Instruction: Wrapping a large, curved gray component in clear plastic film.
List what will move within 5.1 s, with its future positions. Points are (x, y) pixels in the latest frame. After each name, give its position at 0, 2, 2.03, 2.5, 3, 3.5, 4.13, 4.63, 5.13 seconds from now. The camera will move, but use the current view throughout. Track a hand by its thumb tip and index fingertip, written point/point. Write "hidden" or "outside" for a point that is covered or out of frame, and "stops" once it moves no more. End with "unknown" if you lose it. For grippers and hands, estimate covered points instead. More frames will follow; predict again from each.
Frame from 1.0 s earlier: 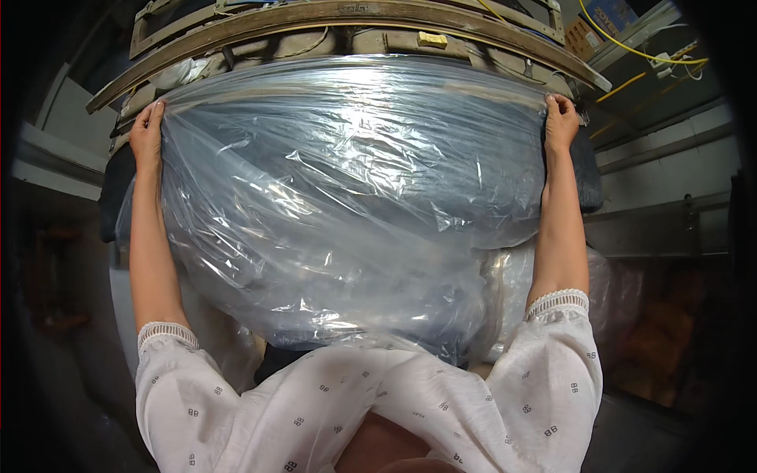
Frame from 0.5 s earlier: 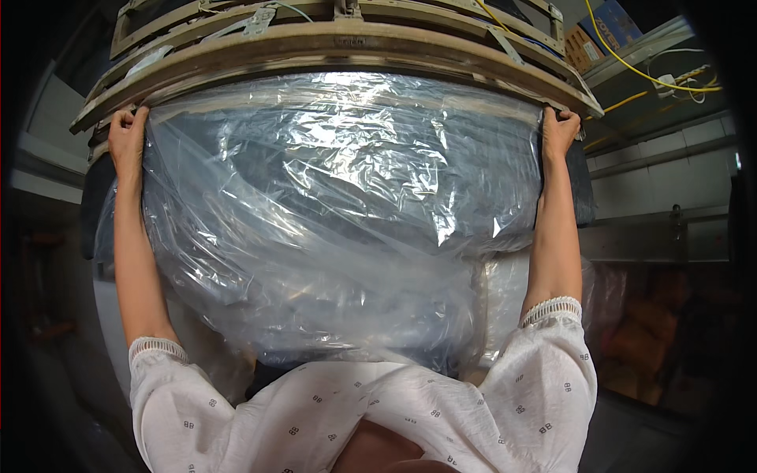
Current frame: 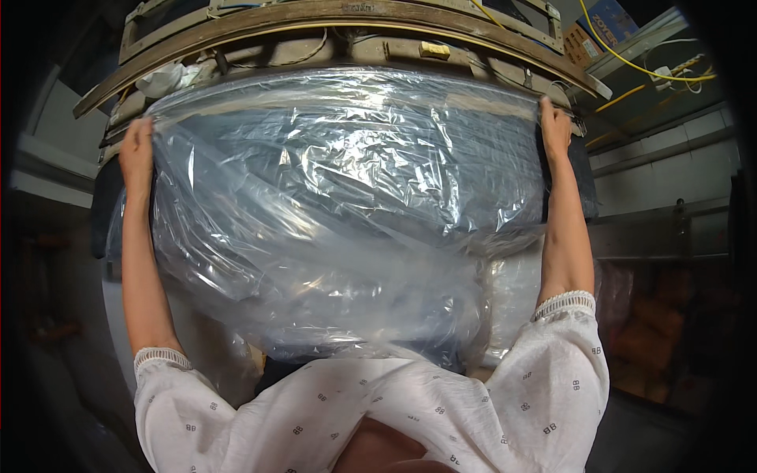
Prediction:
large clear plastic bag: (343, 207) (336, 224) (360, 210) (387, 291) (447, 289) (440, 380) (385, 308) (482, 263) (381, 242)
left hand: (139, 122)/(141, 123) (185, 381)/(186, 359) (216, 400)/(218, 387) (432, 407)/(452, 387) (433, 326)/(459, 322) outside/(102, 457) (115, 151)/(117, 143) (89, 209)/(87, 209) (88, 198)/(83, 196)
right hand: (548, 106)/(553, 118) (587, 91)/(571, 68) (639, 83)/(624, 64) (436, 333)/(423, 309) (449, 334)/(455, 324) (457, 373)/(484, 353) (556, 382)/(560, 373) (710, 206)/(717, 200) (565, 150)/(570, 135)

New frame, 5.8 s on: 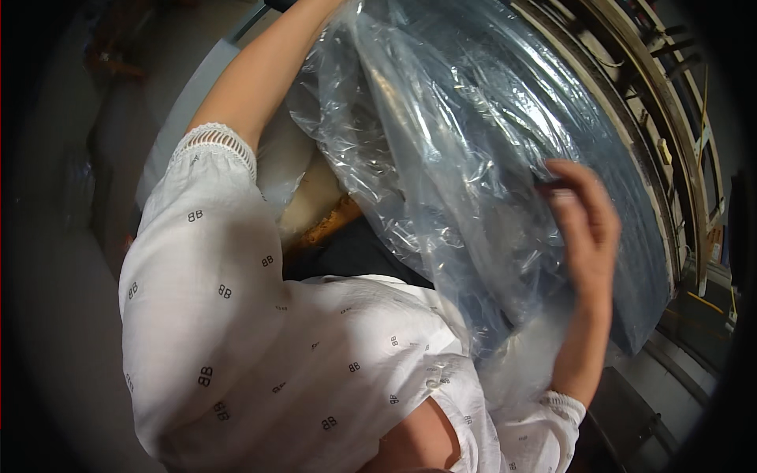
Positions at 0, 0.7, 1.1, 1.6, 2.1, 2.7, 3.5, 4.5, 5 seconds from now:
large clear plastic bag: (455, 171) (499, 213) (511, 241) (598, 285) (560, 247) (549, 231) (545, 207) (535, 180) (551, 189)
right hand: (571, 199)/(566, 171) (604, 472)/(604, 465) (547, 401)/(549, 395) (662, 437)/(668, 437) (651, 316)/(659, 319) (655, 274)/(656, 275) (680, 296)/(682, 292) (674, 293)/(675, 304) (676, 289)/(669, 292)

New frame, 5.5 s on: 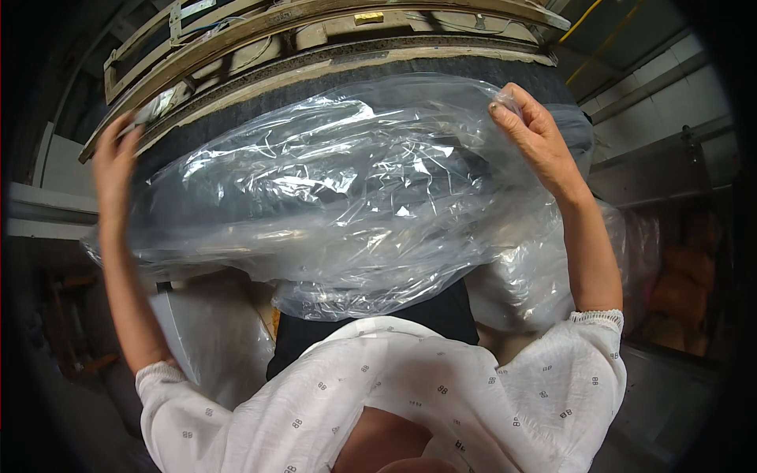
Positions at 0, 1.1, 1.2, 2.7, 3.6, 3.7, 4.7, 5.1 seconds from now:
large clear plastic bag: (355, 195) (446, 219) (440, 218) (224, 238) (397, 242) (377, 191) (373, 193) (352, 206)
left hand: (136, 129)/(130, 114) (104, 245)/(111, 248) (107, 243)/(114, 246) (108, 194)/(111, 194) (113, 206)/(112, 201) (109, 218)/(109, 212) (103, 233)/(103, 230) (76, 270)/(74, 264)
right hand: (495, 111)/(498, 122) (616, 109)/(624, 95) (591, 116)/(598, 99) (325, 173)/(326, 159) (664, 192)/(692, 177) (593, 187)/(610, 158) (544, 76)/(539, 82) (501, 81)/(503, 79)

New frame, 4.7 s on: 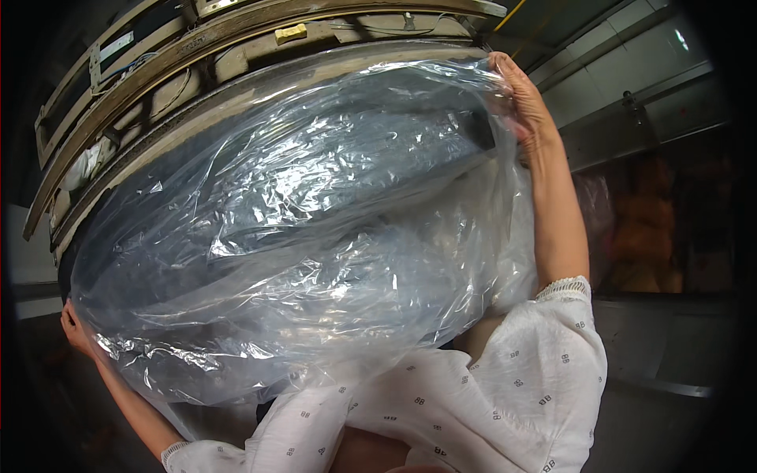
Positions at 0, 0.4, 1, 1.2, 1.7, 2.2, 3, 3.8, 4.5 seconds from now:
large clear plastic bag: (319, 225) (301, 239) (308, 268) (302, 270) (274, 245) (279, 216) (279, 210) (360, 263) (412, 231)
left hand: (68, 303)/(67, 299) (53, 345)/(50, 338) (95, 429)/(91, 420) (106, 419)/(102, 411) (53, 291)/(54, 288) (50, 238)/(52, 234) (51, 247)/(54, 248) (400, 138)/(393, 123) (73, 280)/(76, 281)
right hand: (487, 72)/(482, 78) (440, 82)/(442, 79) (396, 90)/(405, 87) (386, 83)/(393, 77) (459, 34)/(461, 34) (441, 36)/(446, 38) (448, 33)/(459, 40) (480, 182)/(496, 175) (620, 98)/(622, 90)

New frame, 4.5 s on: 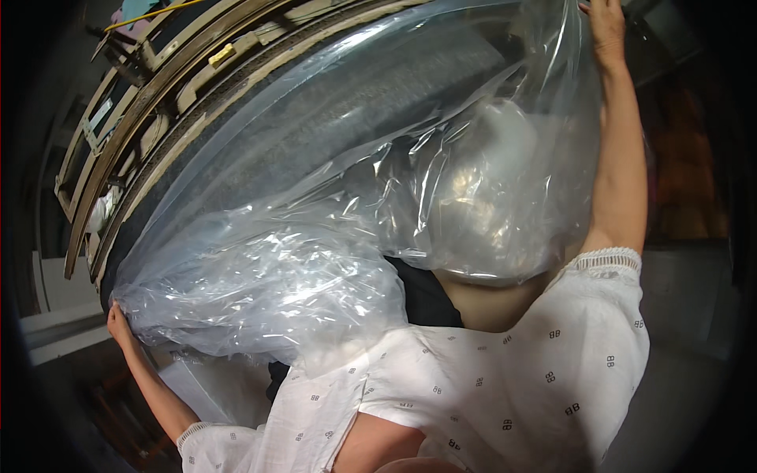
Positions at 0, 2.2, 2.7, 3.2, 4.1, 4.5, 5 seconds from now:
large clear plastic bag: (361, 201) (275, 233) (283, 217) (279, 216) (299, 234) (270, 221) (270, 200)
left hand: (115, 305)/(119, 306) (109, 302)/(109, 298) (112, 315)/(111, 311) (112, 317)/(111, 314) (129, 386)/(130, 380) (98, 309)/(99, 305) (94, 265)/(95, 266)
right hand: outside (515, 101)/(514, 106) (409, 21)/(425, 26) (391, 31)/(394, 30) (376, 25)/(382, 18) (380, 3)/(387, 2) outside

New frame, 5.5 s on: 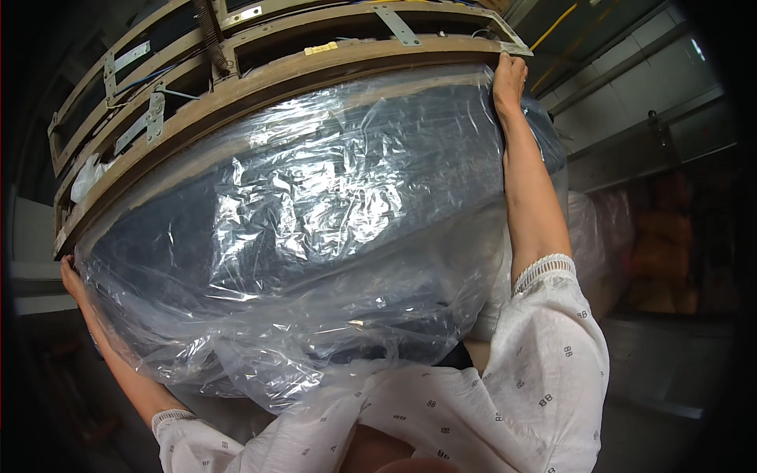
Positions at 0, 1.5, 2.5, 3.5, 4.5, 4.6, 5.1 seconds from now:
large clear plastic bag: (313, 231) (407, 313) (449, 308) (342, 265) (339, 249) (338, 250) (371, 302)
left hand: (60, 259)/(67, 254) (134, 271)/(123, 253) (464, 244)/(457, 238) (227, 163)/(226, 160) (239, 122)/(222, 140) (237, 126)/(226, 142) (210, 304)/(226, 305)
right hand: (502, 53)/(504, 60) (464, 224)/(465, 217) (500, 218)/(496, 219) (398, 89)/(399, 89) (415, 52)/(431, 62) (420, 52)/(431, 62) (398, 196)/(392, 183)

